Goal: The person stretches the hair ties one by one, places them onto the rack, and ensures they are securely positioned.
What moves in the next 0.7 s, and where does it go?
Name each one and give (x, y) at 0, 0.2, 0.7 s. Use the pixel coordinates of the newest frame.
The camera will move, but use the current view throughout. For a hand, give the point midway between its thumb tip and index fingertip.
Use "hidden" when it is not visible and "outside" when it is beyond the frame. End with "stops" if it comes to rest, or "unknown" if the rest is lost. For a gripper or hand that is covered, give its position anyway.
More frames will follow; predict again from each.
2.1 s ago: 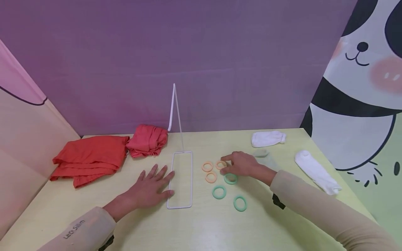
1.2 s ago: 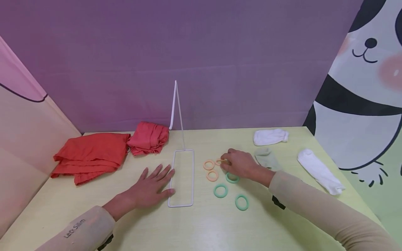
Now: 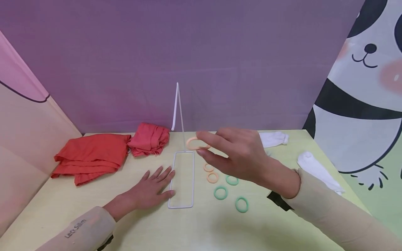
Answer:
orange hair tie: (198, 144) (183, 140) (177, 125)
right hand: (193, 144) (180, 142) (175, 126)

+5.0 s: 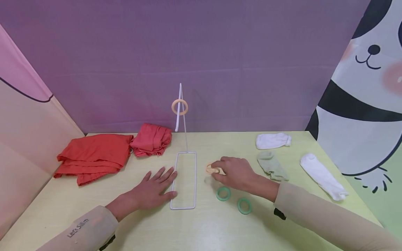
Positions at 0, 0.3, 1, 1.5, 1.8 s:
orange hair tie: (214, 170) (208, 158) (179, 135) (179, 115) (180, 109)
right hand: (206, 170) (202, 158) (177, 136) (177, 116) (177, 109)

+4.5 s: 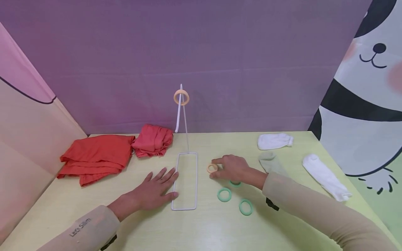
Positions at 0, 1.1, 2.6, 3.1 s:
orange hair tie: (212, 169) (209, 161) (179, 120) (182, 104)
right hand: (205, 168) (202, 161) (176, 119) (179, 106)

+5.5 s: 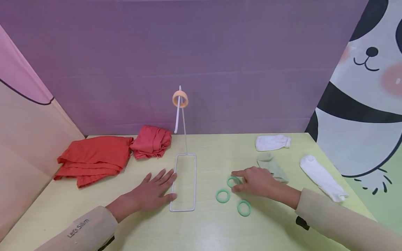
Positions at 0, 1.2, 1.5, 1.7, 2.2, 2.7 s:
green hair tie: (234, 182) (231, 179) (225, 167) (219, 161) (188, 145) (179, 124)
right hand: (225, 180) (225, 178) (218, 167) (212, 162) (183, 144) (175, 124)

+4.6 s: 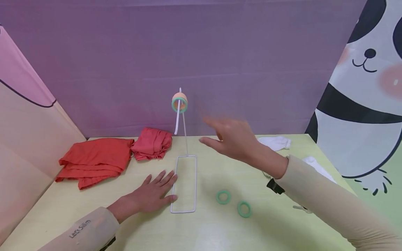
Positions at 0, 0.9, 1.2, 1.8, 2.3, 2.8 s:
green hair tie: (224, 197) (224, 197) (224, 197) (221, 192) (206, 162) (179, 139)
right hand: (196, 130) (217, 197) (217, 197) (218, 193) (201, 164) (178, 138)

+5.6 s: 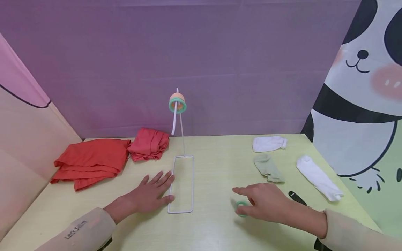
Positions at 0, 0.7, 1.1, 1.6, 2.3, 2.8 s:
green hair tie: (242, 208) (241, 207) (239, 206) (217, 175) (176, 133) (177, 114)
right hand: (228, 197) (233, 205) (231, 204) (210, 174) (174, 133) (174, 115)

